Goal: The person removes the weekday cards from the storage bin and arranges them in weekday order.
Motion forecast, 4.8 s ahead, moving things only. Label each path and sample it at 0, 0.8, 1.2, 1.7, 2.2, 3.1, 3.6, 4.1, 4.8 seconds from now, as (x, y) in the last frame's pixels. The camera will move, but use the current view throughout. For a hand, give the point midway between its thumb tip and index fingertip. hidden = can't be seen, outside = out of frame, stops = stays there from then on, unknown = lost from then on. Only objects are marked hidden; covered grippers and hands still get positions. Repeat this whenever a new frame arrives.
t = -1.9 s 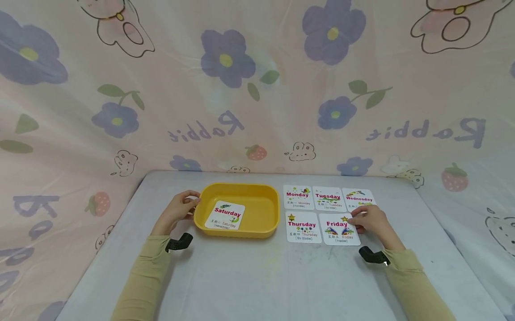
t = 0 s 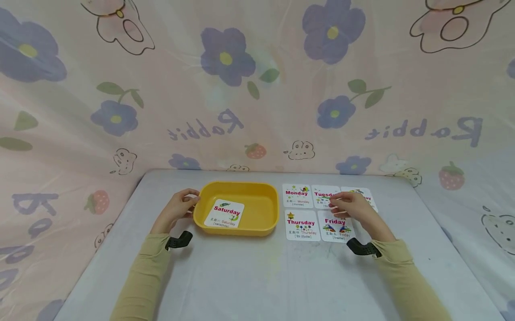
right hand: (334, 201) (270, 192) (256, 193) (250, 196) (248, 196) (242, 198) (242, 199) (239, 203) (241, 206)

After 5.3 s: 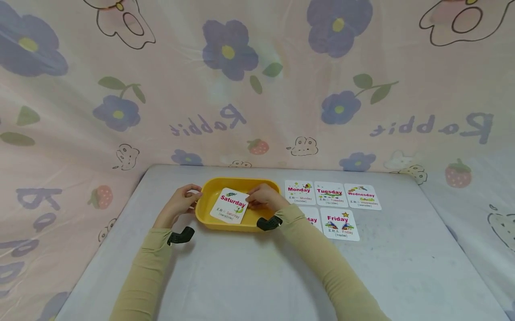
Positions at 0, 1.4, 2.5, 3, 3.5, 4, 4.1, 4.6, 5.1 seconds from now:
Saturday card: (230, 206) (248, 192) (307, 201) (338, 210) (369, 223) (381, 226) stops
right hand: (247, 199) (265, 181) (322, 186) (353, 196) (385, 211) (398, 214) (398, 215) (396, 219) (396, 221)

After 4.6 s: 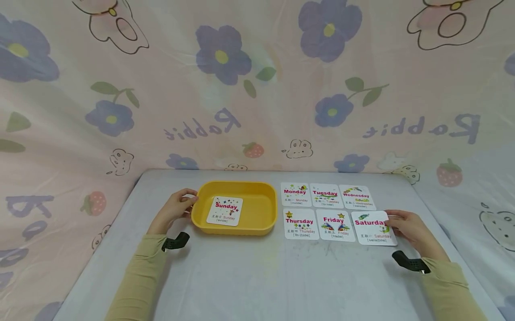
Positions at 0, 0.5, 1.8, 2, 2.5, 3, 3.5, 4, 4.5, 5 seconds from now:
right hand: (390, 219) (390, 221) (389, 217) (384, 209) (346, 195) (300, 195) (270, 196) (253, 196) (249, 194) (244, 195)

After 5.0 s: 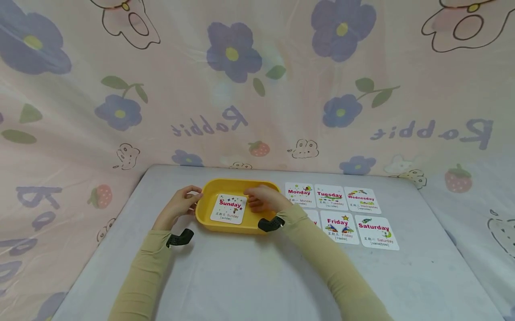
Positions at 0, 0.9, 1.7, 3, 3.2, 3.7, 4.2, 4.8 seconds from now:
Sunday card: (229, 209) (223, 210) (223, 208) (229, 203) (236, 198) (267, 196) (297, 220) (314, 249)
right hand: (249, 194) (239, 196) (239, 198) (244, 197) (251, 192) (285, 191) (317, 214) (333, 243)

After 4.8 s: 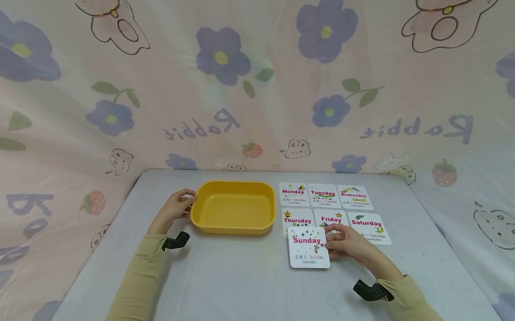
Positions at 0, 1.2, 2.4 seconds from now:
Sunday card: (308, 247) (305, 258) (305, 259)
right hand: (326, 240) (321, 254) (321, 255)

